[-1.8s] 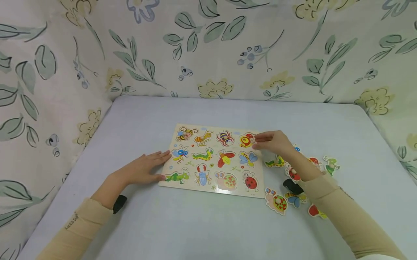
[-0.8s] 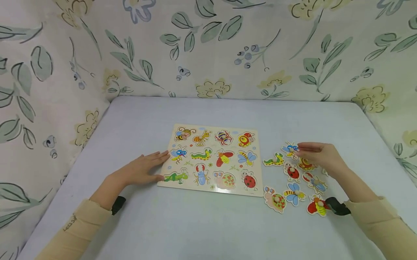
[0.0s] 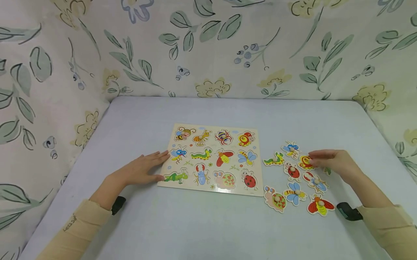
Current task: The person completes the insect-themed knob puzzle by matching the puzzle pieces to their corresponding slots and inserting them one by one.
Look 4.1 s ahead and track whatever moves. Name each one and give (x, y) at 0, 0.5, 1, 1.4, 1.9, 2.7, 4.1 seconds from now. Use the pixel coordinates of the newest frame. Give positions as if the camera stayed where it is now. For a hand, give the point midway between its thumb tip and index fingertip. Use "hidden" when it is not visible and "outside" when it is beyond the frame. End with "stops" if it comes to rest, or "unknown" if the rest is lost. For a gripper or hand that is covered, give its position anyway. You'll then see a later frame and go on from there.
red and yellow butterfly puzzle piece: (307, 162) (307, 162) (306, 162) (307, 161) (305, 158) (288, 151) (256, 142)
right hand: (310, 156) (308, 160) (308, 161) (309, 161) (308, 157) (289, 150) (258, 140)

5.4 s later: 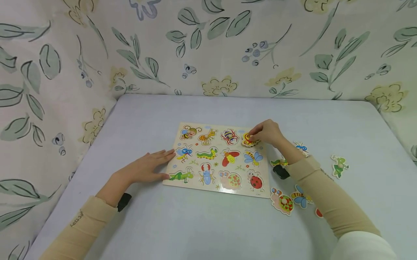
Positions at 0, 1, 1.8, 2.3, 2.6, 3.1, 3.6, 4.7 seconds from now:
right hand: (250, 136) (251, 137) (259, 136) (272, 137) (279, 139) (290, 142) (299, 147) (299, 151)

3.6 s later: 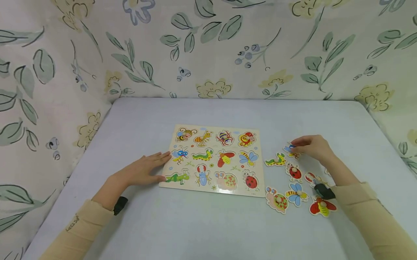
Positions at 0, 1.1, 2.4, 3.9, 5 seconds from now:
blue mosquito puzzle piece: (292, 150) (291, 150) (273, 150) (241, 158) (226, 158)
right hand: (292, 147) (292, 150) (274, 150) (242, 158) (227, 158)

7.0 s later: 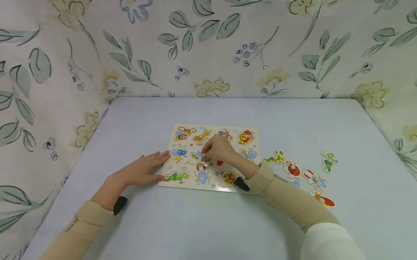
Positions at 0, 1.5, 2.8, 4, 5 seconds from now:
blue mosquito puzzle piece: (203, 157) (180, 155) stops
right hand: (201, 158) (182, 156) (174, 157) (179, 156) (210, 154)

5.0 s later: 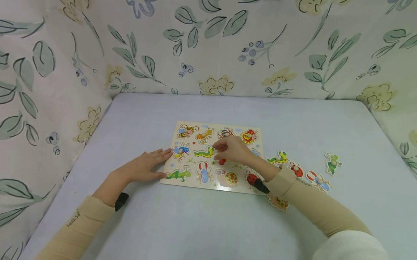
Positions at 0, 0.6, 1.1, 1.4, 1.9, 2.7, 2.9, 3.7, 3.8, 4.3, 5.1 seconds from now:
green caterpillar puzzle piece: (278, 159) (278, 159) (278, 159) (278, 159) (278, 159) (277, 160) (277, 160) (268, 156) (266, 156) (260, 154) (245, 153)
right hand: (213, 153) (232, 152) (247, 153) (257, 155) (271, 155) (275, 161) (275, 161) (268, 157) (266, 156) (260, 154) (245, 153)

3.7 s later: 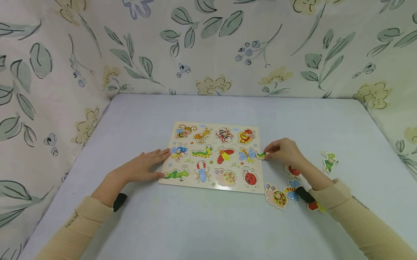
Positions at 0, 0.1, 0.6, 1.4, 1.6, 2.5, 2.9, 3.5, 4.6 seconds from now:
green caterpillar puzzle piece: (265, 155) (263, 154) (257, 153) (241, 152) (236, 152) (219, 153) (208, 152) (200, 152) (200, 152)
right hand: (265, 156) (263, 155) (258, 153) (243, 152) (237, 153) (219, 154) (208, 153) (198, 154) (198, 155)

